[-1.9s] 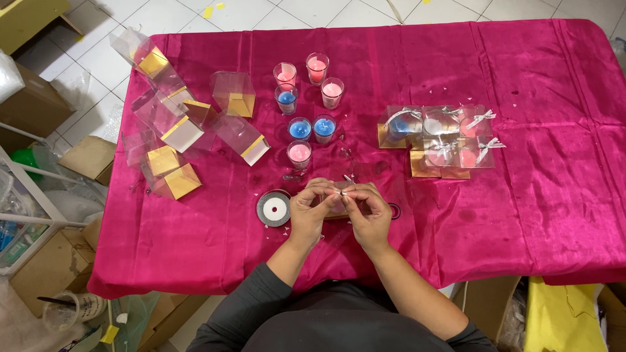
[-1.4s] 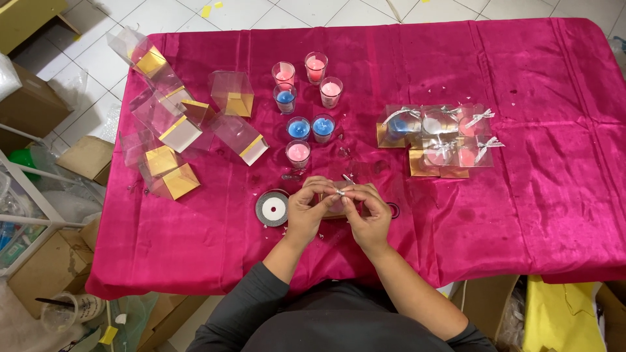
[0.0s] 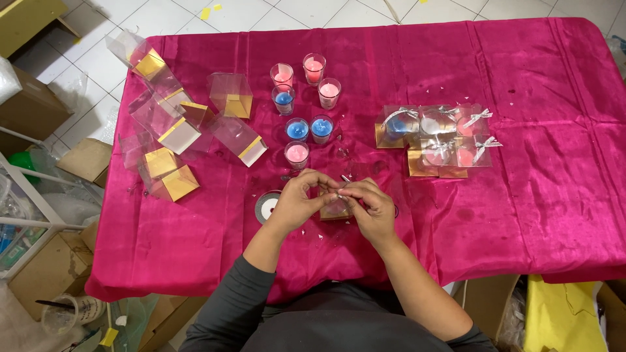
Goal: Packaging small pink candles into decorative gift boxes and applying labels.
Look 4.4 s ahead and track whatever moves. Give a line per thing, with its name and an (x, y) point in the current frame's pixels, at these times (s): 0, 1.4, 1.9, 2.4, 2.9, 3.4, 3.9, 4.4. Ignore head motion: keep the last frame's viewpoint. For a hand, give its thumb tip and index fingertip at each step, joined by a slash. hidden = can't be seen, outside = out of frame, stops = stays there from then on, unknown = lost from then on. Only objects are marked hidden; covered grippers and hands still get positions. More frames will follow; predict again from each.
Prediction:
right hand: (341, 195)/(340, 193) (340, 194)/(336, 188) (343, 197)/(343, 196) (343, 198)/(343, 197) (345, 196)/(343, 199) (343, 197)/(342, 202) (346, 207)/(342, 199) (343, 205)/(344, 197)

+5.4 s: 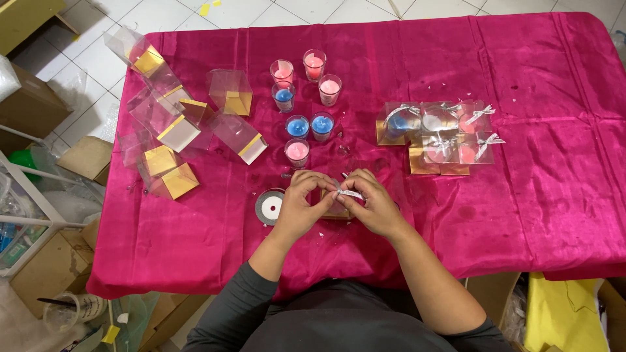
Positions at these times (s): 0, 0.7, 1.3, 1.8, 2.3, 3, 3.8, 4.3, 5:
clear gift box with pink candle: (336, 203) (336, 203) (338, 202) (338, 199) (338, 199) (343, 198) (339, 188) stops
thin white ribbon: (343, 194) (339, 189) (341, 192) (342, 193) (349, 195) (348, 190) (340, 187) (341, 183) (336, 183)
left hand: (337, 196)/(335, 191) (337, 194)/(334, 194) (335, 198)/(334, 197) (325, 193)/(325, 191) (320, 202)/(308, 201) (341, 200)/(337, 193) (331, 193)/(330, 190) (324, 191)/(328, 189) (332, 185)/(333, 182)
right hand: (338, 198)/(341, 194) (340, 193)/(345, 190) (349, 199)/(353, 198) (353, 200)/(357, 198) (368, 191)/(364, 182) (352, 191)/(352, 186) (348, 186)/(350, 185) (352, 181)/(351, 182) (334, 195)/(344, 188)

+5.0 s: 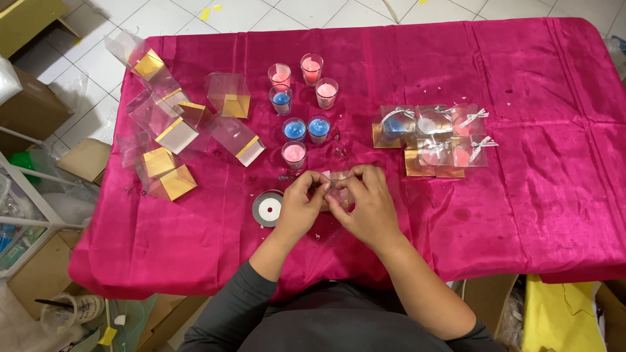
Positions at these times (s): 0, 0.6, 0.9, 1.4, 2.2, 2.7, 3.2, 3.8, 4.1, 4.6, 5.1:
left hand: (329, 187)/(330, 184) (325, 180)/(328, 179) (328, 178)/(330, 179) (333, 189)/(320, 177) (331, 183)/(333, 180) (333, 178)/(334, 172) (332, 189)/(331, 187) (336, 196)/(320, 187) (338, 202)/(326, 198) (321, 194)/(321, 187) (324, 183)/(325, 180)
right hand: (330, 197)/(340, 190) (339, 193)/(340, 193) (344, 195)/(342, 198) (338, 201)/(338, 196) (345, 187)/(345, 180) (339, 187)/(337, 178) (341, 185)/(340, 184) (341, 189)/(338, 178) (341, 182)/(342, 176) (341, 194)/(340, 186) (341, 191)/(340, 185)

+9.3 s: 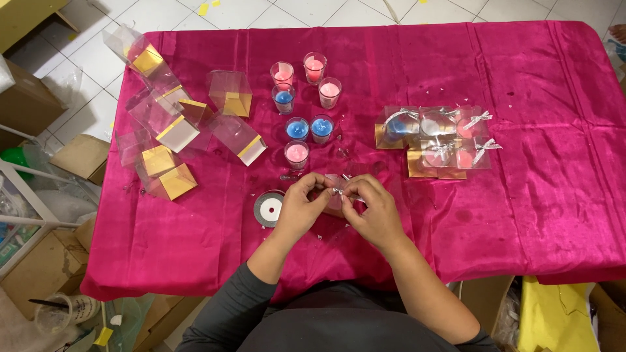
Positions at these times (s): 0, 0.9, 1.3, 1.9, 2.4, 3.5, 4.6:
right hand: (343, 197)/(345, 196) (340, 194)/(345, 196) (337, 202)/(339, 198) (343, 201)/(339, 196) (345, 201)/(349, 186) (343, 203)/(351, 193) (340, 188)/(337, 182)

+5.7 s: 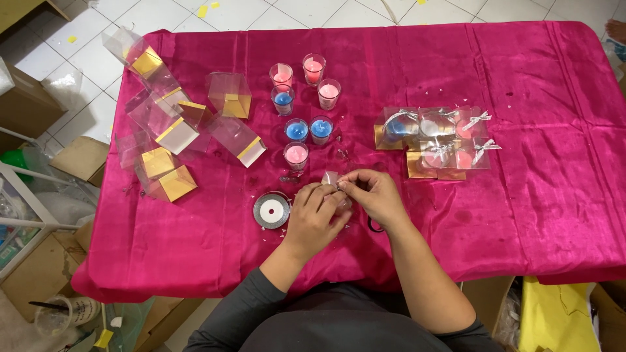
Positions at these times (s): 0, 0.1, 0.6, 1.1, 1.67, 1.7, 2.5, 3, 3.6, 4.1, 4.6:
clear gift box with pink candle: (335, 192) (335, 191) (335, 191) (334, 192) (335, 192) (335, 192) (334, 192) (350, 187) (400, 158) stops
thin white ribbon: (337, 188) (338, 187) (336, 186) (334, 185) (337, 189) (337, 189) (336, 186) (352, 185) (403, 154) (404, 150) (405, 145)
left hand: (347, 205)/(343, 194) (342, 199)/(341, 194) (332, 197)/(337, 191) (329, 197)/(333, 193) (332, 182)/(329, 182) (332, 182)/(329, 182) (319, 181)/(320, 165) (339, 210)/(332, 179) (390, 178)/(380, 156) (390, 176)/(377, 145) (392, 174)/(379, 149)
right hand: (340, 184)/(337, 182) (338, 185)/(336, 181) (340, 179)/(337, 176) (338, 183)/(336, 178) (338, 188)/(339, 172) (338, 188)/(339, 171) (341, 194)/(361, 166) (351, 220)/(369, 182) (397, 197)/(423, 166) (409, 193)/(430, 172) (401, 194)/(422, 171)

